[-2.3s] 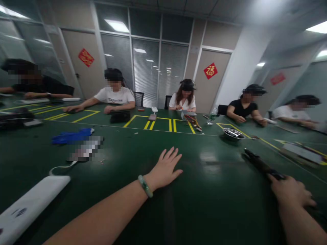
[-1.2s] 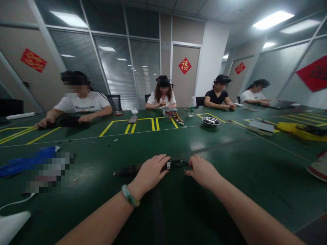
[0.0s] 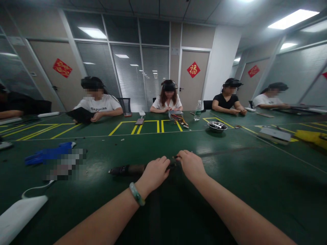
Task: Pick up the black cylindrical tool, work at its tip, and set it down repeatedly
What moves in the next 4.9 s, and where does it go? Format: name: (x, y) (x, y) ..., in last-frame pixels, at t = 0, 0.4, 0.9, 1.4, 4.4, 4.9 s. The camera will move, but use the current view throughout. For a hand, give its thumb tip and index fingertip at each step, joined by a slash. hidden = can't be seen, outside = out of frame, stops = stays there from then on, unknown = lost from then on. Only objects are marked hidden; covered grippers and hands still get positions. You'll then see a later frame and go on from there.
black corded electric screwdriver: (142, 169) (138, 167) (136, 167) (136, 168) hidden (248, 155)
left hand: (169, 170)/(170, 168) (169, 170)/(169, 167) (167, 170)/(167, 169) (168, 169)/(167, 170) (168, 170)/(164, 157) (168, 173)/(165, 158)
right hand: (179, 158)/(178, 158) (179, 166)/(177, 165) (176, 169)/(175, 169) (176, 168)/(175, 168) unknown

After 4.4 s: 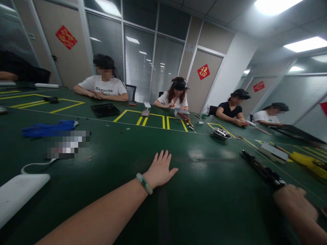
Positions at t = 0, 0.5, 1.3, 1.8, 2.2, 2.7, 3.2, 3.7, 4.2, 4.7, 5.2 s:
black corded electric screwdriver: hidden (263, 169) (263, 169) (257, 165) (250, 163) (188, 157) (167, 162) (167, 163) (164, 160) stops
left hand: (178, 168)/(173, 155) (174, 171)/(172, 156) (179, 168)/(173, 155) (179, 168)/(173, 155) (178, 168)/(173, 155) (183, 173)/(190, 158) (182, 169)/(184, 160) (180, 171)/(184, 163) (175, 168)/(178, 160) (170, 169)/(175, 161) (180, 171)/(182, 165)

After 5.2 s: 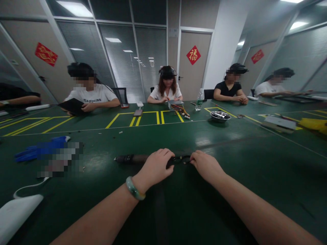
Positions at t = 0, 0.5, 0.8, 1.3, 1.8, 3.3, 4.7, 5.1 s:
black corded electric screwdriver: (145, 159) (144, 160) (144, 160) (143, 159) (144, 160) hidden (262, 146) (262, 146)
left hand: (173, 165)/(174, 158) (174, 162)/(174, 160) (174, 162)/(175, 160) (175, 162)/(175, 161) (175, 162)/(175, 161) (171, 162)/(172, 152) (173, 173)/(176, 155) (174, 168)/(175, 154)
right hand: (192, 161)/(191, 161) (188, 162)/(187, 162) (183, 161)/(181, 162) (181, 161)/(180, 161) (181, 159)/(177, 158) unknown

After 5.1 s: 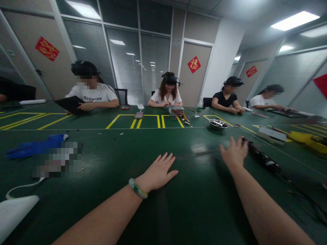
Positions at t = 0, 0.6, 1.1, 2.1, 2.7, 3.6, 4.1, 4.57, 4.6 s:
black corded electric screwdriver: (261, 156) (259, 153) (253, 151) (150, 162) stops
right hand: (222, 146)/(233, 138) (261, 157)/(273, 161) (258, 156)/(267, 158) (177, 167)/(176, 155) (197, 165)/(193, 164) (195, 179)/(193, 177) (188, 156)/(186, 157) (185, 169)/(183, 169) (185, 169)/(183, 169)

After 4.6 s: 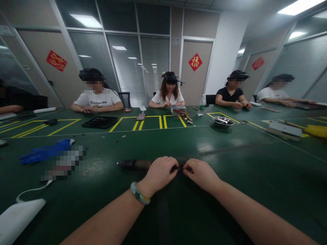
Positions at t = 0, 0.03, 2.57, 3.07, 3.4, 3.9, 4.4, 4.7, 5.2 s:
black corded electric screwdriver: (148, 165) (148, 165) (267, 157) (267, 157) (267, 157) (267, 157) (262, 150) (264, 150) (261, 149)
left hand: (177, 170)/(178, 168) (177, 170)/(178, 168) (175, 169)/(170, 155) (177, 173)/(176, 158) (176, 182)/(180, 163) (177, 184)/(181, 163) (179, 178)/(180, 161) stops

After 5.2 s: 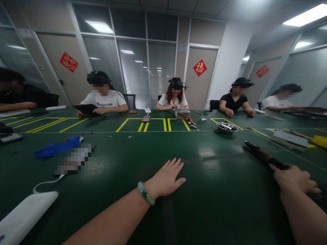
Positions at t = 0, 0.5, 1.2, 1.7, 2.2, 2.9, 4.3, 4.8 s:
black corded electric screwdriver: (266, 157) (214, 152) (159, 173) (160, 172) (156, 171) (157, 174) (152, 177) (151, 177)
left hand: (186, 180)/(186, 164) (189, 181)/(188, 158) (186, 180)/(191, 159) (189, 179)/(190, 167) (183, 173)/(183, 163) (187, 175)/(185, 172) (184, 176)/(185, 174) (185, 177)/(185, 175)
right hand: (272, 161)/(285, 165) (224, 159)/(227, 154) (191, 175)/(190, 163) (213, 192)/(210, 184) (206, 168)/(205, 170) (196, 171)/(194, 172) (191, 176)/(190, 176) (190, 174)/(190, 175)

